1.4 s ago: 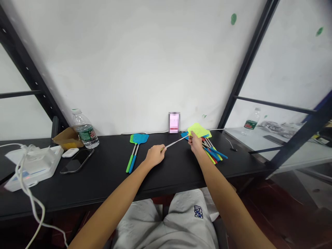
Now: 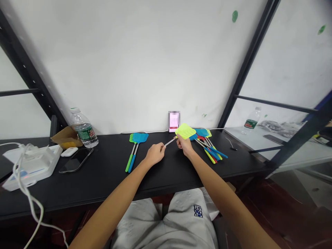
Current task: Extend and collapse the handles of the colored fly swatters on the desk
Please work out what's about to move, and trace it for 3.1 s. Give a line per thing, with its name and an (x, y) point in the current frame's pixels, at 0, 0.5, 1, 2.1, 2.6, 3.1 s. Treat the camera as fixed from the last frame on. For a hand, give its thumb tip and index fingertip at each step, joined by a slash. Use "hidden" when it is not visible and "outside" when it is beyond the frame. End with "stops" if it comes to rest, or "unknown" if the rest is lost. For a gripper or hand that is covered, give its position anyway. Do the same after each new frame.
yellow-green fly swatter: (177, 136) (172, 138) (154, 138) (147, 140) (146, 140) (141, 139)
blue fly swatter: (196, 139) (196, 139) (192, 137) (189, 138) (184, 138) (184, 139)
left hand: (165, 147)/(164, 150) (166, 148)/(161, 155) (151, 147)/(149, 148) (144, 147)/(141, 144) (142, 147)/(137, 144) (141, 147)/(138, 144)
right hand: (177, 134)/(175, 138) (178, 134)/(180, 141) (195, 140)/(196, 137) (192, 142)/(193, 140) (188, 143)/(187, 140) (187, 144)/(186, 140)

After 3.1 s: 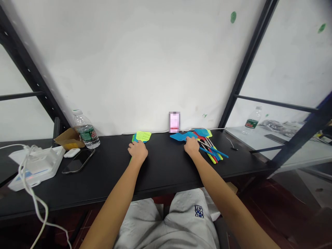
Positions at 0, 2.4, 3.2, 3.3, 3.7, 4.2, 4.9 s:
blue handle grip: hidden hidden (168, 148) (167, 150) (167, 151) (169, 151) (158, 148)
left hand: (142, 147)/(139, 144) (153, 145)/(152, 144) (166, 149)/(163, 150) (169, 152)/(165, 152) (169, 153)/(167, 154) (171, 153)/(169, 156) (159, 148)/(157, 148)

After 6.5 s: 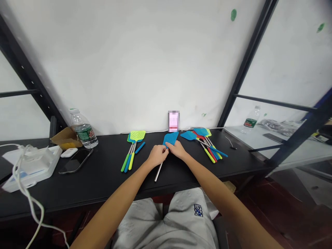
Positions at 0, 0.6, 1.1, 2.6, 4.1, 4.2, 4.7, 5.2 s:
blue fly swatter: (167, 146) (167, 145) (185, 133) (167, 144) (178, 136) (184, 135) (188, 136) (189, 136)
blue handle grip: (140, 147) (140, 147) (140, 147) (140, 147) (140, 147) (140, 147) (150, 148) (160, 149)
left hand: (167, 150)/(165, 156) (168, 148)/(166, 156) (169, 149)/(166, 157) (170, 149)/(164, 156) (163, 146)/(161, 146) (156, 145)/(155, 142) (151, 147)/(150, 144) (161, 151)/(162, 147)
right hand: (167, 144)/(170, 148) (167, 140)/(172, 146) (184, 131)/(188, 137) (171, 141)/(174, 146) (175, 134)/(175, 140) (181, 132)/(181, 138) (186, 132)/(185, 137) (187, 133)/(185, 137)

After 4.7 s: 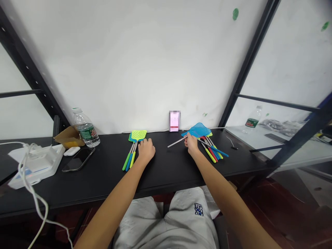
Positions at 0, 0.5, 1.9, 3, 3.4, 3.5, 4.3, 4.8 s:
blue fly swatter: (189, 136) (190, 135) (180, 135) (179, 135) (179, 136) (179, 136) (179, 137) (183, 137)
blue handle grip: (151, 148) (161, 148) (164, 147) (163, 147) (161, 147) (162, 147) hidden hidden
left hand: (153, 146)/(151, 143) (162, 150)/(163, 146) (171, 147)/(167, 153) (169, 146)/(168, 150) (168, 146)/(167, 150) (168, 146)/(166, 150) (165, 146)/(166, 147) (160, 144)/(161, 146)
right hand: (187, 132)/(186, 137) (188, 132)/(186, 136) (176, 133)/(173, 141) (173, 136)/(173, 143) (176, 134)/(176, 141) (177, 133)/(177, 140) (175, 136)/(181, 141) (187, 132)/(192, 136)

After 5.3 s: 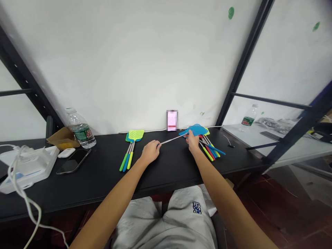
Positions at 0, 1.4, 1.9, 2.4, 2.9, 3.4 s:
blue fly swatter: (182, 136) (175, 136) (150, 123) (144, 134) (139, 138) (138, 139)
blue fly swatter: (201, 142) (201, 142) (201, 142) (194, 138) (189, 139) (180, 139)
blue handle grip: (219, 151) (219, 151) (219, 151) (219, 151) (215, 147) (196, 141)
left hand: (160, 145)/(161, 146) (160, 146)/(162, 148) (150, 137)/(151, 137) (145, 141)/(144, 144) (138, 144)/(136, 144) (137, 144)/(134, 142)

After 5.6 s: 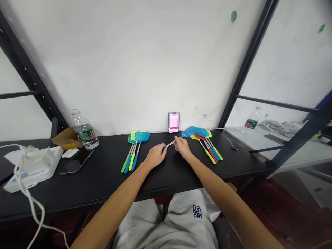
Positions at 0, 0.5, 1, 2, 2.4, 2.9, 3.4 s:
blue fly swatter: (182, 136) (188, 136) (186, 137) (170, 145) (169, 145) (169, 143) (169, 142)
blue handle grip: (163, 148) (163, 148) (159, 148) (150, 142) stops
left hand: (166, 148)/(167, 149) (165, 148)/(165, 149) (161, 149)/(160, 149) (170, 150)/(167, 157) (168, 150)/(165, 156) (169, 149)/(168, 153) (169, 147)/(167, 151)

